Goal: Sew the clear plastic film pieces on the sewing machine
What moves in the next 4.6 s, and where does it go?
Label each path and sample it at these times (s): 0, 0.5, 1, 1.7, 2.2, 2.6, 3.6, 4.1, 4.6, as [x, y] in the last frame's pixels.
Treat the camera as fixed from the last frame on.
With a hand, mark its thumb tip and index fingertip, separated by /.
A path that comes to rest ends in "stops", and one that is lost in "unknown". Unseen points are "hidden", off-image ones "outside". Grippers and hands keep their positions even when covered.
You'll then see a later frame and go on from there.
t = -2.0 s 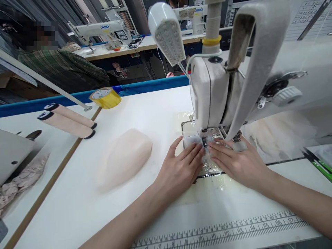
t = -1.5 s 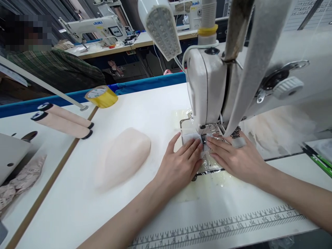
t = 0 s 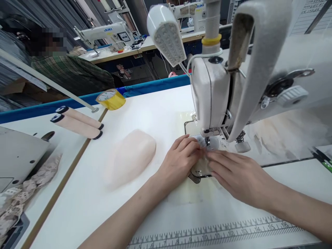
sheer translucent film piece: [205, 151] [207, 150] [209, 149] [207, 150] [209, 151] [210, 149] [208, 151] [207, 152] [218, 176]
left hand: [197, 153]/[206, 152] [200, 164]/[212, 155] [205, 167]/[213, 155] [205, 165]/[214, 152] [204, 165]/[210, 153] [205, 166]/[210, 154] [204, 158]/[206, 145] [203, 155]/[202, 138] [218, 186]/[216, 179]
right hand: [216, 168]/[211, 165] [219, 153]/[214, 146] [217, 153]/[216, 148] [219, 154]/[215, 146] [225, 154]/[217, 157] [226, 155]/[217, 159] [217, 160]/[214, 154] [218, 157]/[213, 150] [223, 181]/[223, 181]

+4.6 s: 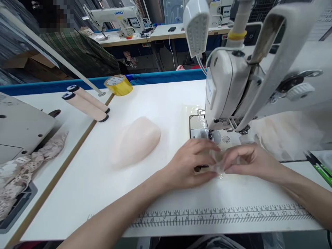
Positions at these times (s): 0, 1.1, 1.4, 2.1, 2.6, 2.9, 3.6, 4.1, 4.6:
sheer translucent film piece: [218, 165] [217, 159] [223, 173] [220, 172] [213, 184] [189, 196] [134, 142] stops
left hand: [217, 173]/[216, 167] [219, 166]/[209, 165] [224, 195]/[225, 193] [226, 203]/[237, 194] [215, 161]/[218, 143] [182, 184]/[177, 183] [134, 120]/[137, 119] [120, 132]/[122, 122] [157, 162]/[164, 154]
right hand: [223, 169]/[222, 169] [225, 163]/[222, 160] [233, 159]/[220, 161] [229, 164]/[216, 153] [228, 183]/[210, 163] [219, 197]/[197, 188] [149, 139]/[145, 125] [156, 142]/[143, 135] [241, 165]/[225, 165]

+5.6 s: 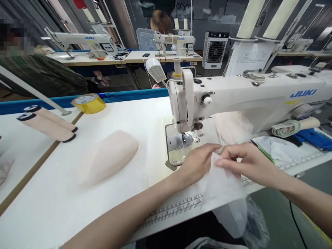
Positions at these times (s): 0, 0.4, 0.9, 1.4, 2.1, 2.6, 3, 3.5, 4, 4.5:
sheer translucent film piece: [224, 190] [199, 186] [189, 194] [181, 191] [186, 166] [186, 162] stops
right hand: [216, 167]/[230, 177] [201, 158]/[208, 171] [199, 171]/[188, 169] [189, 172]/[188, 173] [189, 161]/[191, 162] [190, 157]/[188, 159] [191, 159]/[186, 157] [192, 158]/[189, 160] [191, 159]/[187, 158] [191, 159]/[186, 156]

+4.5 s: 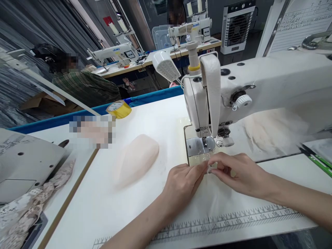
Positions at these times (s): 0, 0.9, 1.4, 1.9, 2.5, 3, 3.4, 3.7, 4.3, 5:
sheer translucent film piece: [209, 173] [210, 173] [210, 173] [210, 173] [210, 174] [210, 174] [211, 174] [211, 181] [214, 187] [211, 165]
left hand: [204, 170]/[208, 164] [206, 172]/[207, 172] [206, 172]/[207, 172] [205, 172]/[207, 172] [205, 172]/[207, 172] [205, 172]/[207, 172] [209, 174]/[206, 175] [207, 175]/[212, 166] [215, 179]/[211, 183] [207, 169]/[211, 162]
right hand: [216, 169]/[209, 165] [215, 169]/[212, 166] [216, 170]/[212, 167] [216, 170]/[212, 168] [216, 169]/[213, 167] [216, 170]/[212, 167] [214, 169]/[213, 172] [220, 173]/[217, 177] [223, 179]/[221, 184] [213, 150]/[213, 152]

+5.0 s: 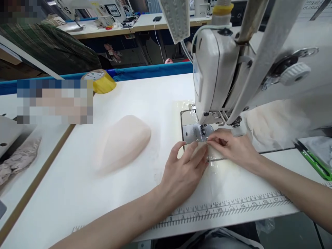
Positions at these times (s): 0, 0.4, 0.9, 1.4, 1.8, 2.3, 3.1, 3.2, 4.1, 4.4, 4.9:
sheer translucent film piece: [209, 155] [207, 150] [208, 145] [207, 145] [207, 143] [209, 150] [208, 142] [207, 142] [209, 138] stops
left hand: [205, 158]/[210, 152] [203, 153]/[209, 143] [204, 151]/[208, 140] [205, 151]/[208, 140] [205, 148]/[207, 139] [195, 170]/[201, 164] [208, 142]/[198, 153] [206, 145]/[201, 152] [205, 140]/[197, 150] [206, 138]/[203, 133] [204, 142]/[203, 143]
right hand: [212, 140]/[211, 142] [214, 144]/[209, 139] [217, 141]/[210, 136] [216, 139]/[210, 135] [214, 139]/[211, 132] [222, 155]/[224, 160] [222, 140]/[214, 139] [222, 140]/[214, 139] [222, 135]/[218, 138] [222, 136]/[214, 137] [223, 132]/[217, 137]

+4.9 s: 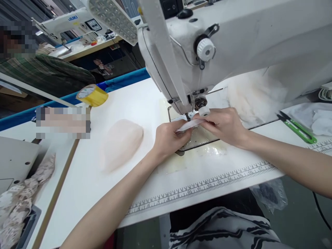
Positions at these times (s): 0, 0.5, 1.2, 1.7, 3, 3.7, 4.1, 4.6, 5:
sheer translucent film piece: [191, 125] [192, 138] [191, 135] [190, 130] [189, 132] [189, 129] [189, 128] [189, 127] [187, 130]
left hand: [188, 130]/[188, 132] [192, 145]/[191, 148] [191, 153]/[196, 140] [187, 139]/[192, 127] [186, 140]/[191, 130] [184, 135]/[189, 126] [183, 134]/[188, 125] [184, 134]/[188, 124] [184, 135]/[182, 132]
right hand: [200, 118]/[198, 123] [201, 136]/[201, 141] [202, 137]/[199, 144] [198, 126]/[195, 129] [201, 128]/[195, 133] [201, 123]/[194, 127] [201, 124]/[195, 128] [199, 125]/[195, 129] [202, 126]/[194, 132]

